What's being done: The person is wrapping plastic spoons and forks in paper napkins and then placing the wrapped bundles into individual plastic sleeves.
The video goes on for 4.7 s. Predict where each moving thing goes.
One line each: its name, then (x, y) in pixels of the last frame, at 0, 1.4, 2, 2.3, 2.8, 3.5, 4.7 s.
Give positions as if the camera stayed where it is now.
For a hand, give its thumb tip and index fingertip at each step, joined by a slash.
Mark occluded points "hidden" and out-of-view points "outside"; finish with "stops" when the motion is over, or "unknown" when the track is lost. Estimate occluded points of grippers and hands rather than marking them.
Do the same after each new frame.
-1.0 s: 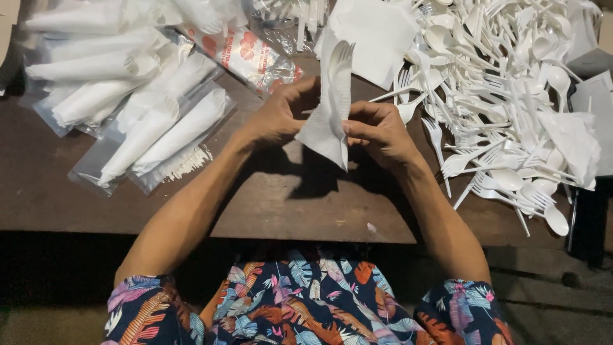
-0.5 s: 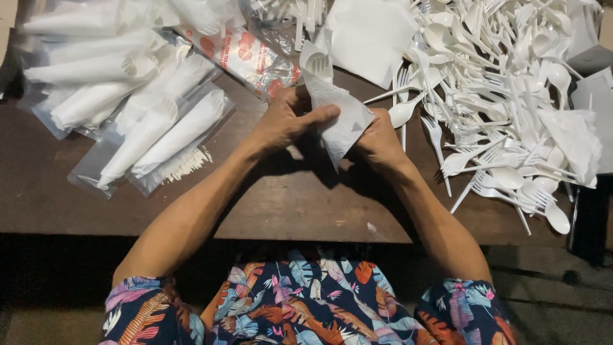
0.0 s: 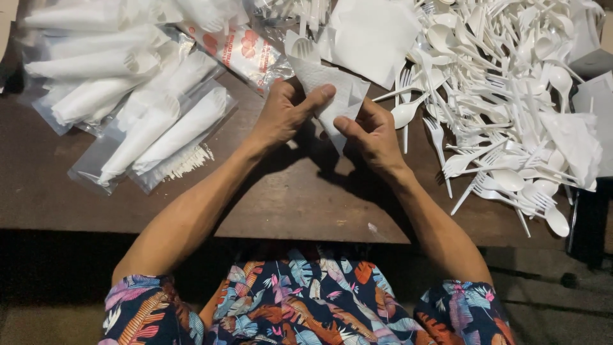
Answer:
white napkin with plastic spoon and fork: (326, 94) (326, 93) (327, 90) (338, 119) (340, 119) (345, 108) (354, 130)
left hand: (339, 91)/(330, 106) (341, 106)/(335, 99) (334, 98)/(322, 84) (340, 137)/(333, 101) (335, 114)/(330, 87) (342, 122)/(338, 88) (348, 143)/(340, 134)
right hand: (329, 117)/(333, 105) (341, 103)/(343, 114) (328, 123)/(328, 107) (346, 119)/(347, 102) (348, 114)/(351, 102) (351, 105)/(357, 101) (363, 128)/(363, 125)

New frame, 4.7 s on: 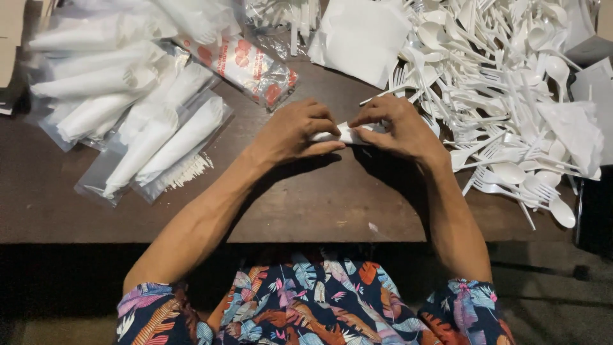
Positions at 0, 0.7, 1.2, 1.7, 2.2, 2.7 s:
white napkin with plastic spoon and fork: (345, 134) (341, 134) (326, 138) stops
red-printed pack of plastic sleeves: (243, 63) (231, 56) (217, 59) (210, 56) stops
left hand: (341, 146)/(334, 139) (283, 98)/(272, 81) (242, 54)/(249, 41) (235, 46)/(233, 22) (252, 53)/(254, 35) (240, 47)/(234, 29)
right hand: (355, 131)/(356, 128) (360, 109)/(358, 102) (307, 64)/(249, 53) (253, 62)/(281, 70) (253, 54)/(266, 55) (253, 65)/(247, 54)

